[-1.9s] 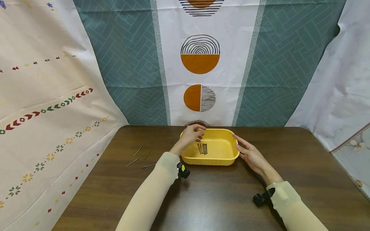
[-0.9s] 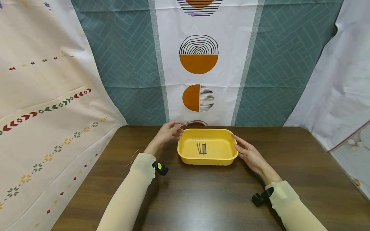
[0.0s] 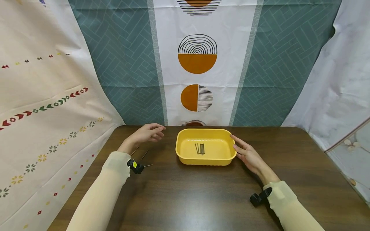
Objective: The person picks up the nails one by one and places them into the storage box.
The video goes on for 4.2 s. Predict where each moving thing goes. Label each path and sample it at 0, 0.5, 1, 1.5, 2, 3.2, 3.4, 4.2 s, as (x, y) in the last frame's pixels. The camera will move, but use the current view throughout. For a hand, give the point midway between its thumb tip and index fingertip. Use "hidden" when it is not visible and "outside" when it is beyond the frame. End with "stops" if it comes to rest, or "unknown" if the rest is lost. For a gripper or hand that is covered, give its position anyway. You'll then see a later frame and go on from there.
left hand: (161, 129) (156, 139) (153, 147) (152, 152) (151, 158) (148, 167) (148, 164) (149, 160)

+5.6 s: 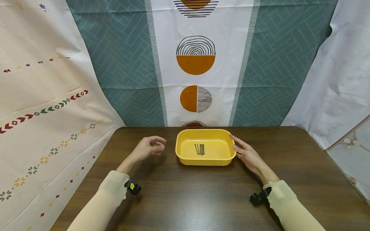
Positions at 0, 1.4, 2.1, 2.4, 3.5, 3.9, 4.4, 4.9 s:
thin metal nail: (160, 146) hidden (191, 138) (193, 138) (201, 140) (204, 141) (205, 142) (205, 145)
left hand: (163, 146) (177, 139) (192, 136) (193, 135) (201, 138) (203, 139) (205, 140) (205, 143)

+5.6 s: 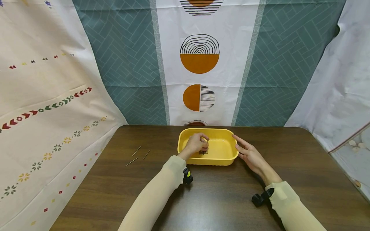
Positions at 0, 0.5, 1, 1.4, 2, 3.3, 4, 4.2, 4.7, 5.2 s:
thin metal nail: (208, 145) (207, 145) (207, 146) (211, 149) (220, 142) stops
left hand: (208, 143) (208, 143) (207, 144) (207, 145) (207, 134) (153, 133) (147, 139) (147, 142) (146, 146) (147, 151)

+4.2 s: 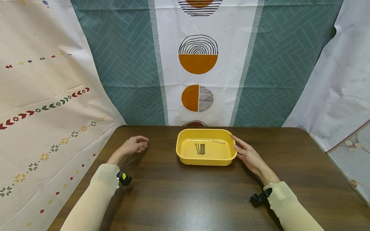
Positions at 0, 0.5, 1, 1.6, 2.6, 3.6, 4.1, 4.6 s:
thin metal nail: (145, 155) (145, 155) (145, 154) (147, 150) (149, 146) (159, 139) (163, 137) (172, 136)
left hand: (145, 142) (144, 147) (146, 151) (147, 148) (149, 144) (158, 139) (162, 137) (171, 136)

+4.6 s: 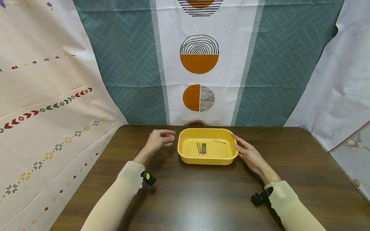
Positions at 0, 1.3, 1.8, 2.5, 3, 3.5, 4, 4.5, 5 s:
thin metal nail: (173, 135) (181, 136) (186, 136) (196, 137) (202, 138) (206, 140) (208, 143) (208, 144) (208, 146)
left hand: (172, 136) (180, 137) (185, 137) (195, 136) (201, 137) (206, 139) (207, 141) stops

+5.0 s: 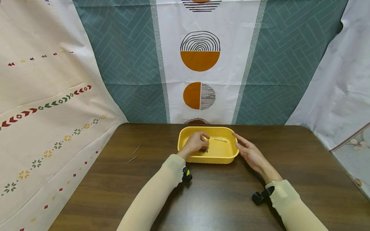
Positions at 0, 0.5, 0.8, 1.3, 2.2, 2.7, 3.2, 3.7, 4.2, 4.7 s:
left hand: (208, 142) (207, 140) (207, 136) (188, 130) (153, 132) (139, 136) (136, 140) (136, 144) (138, 148) (139, 148)

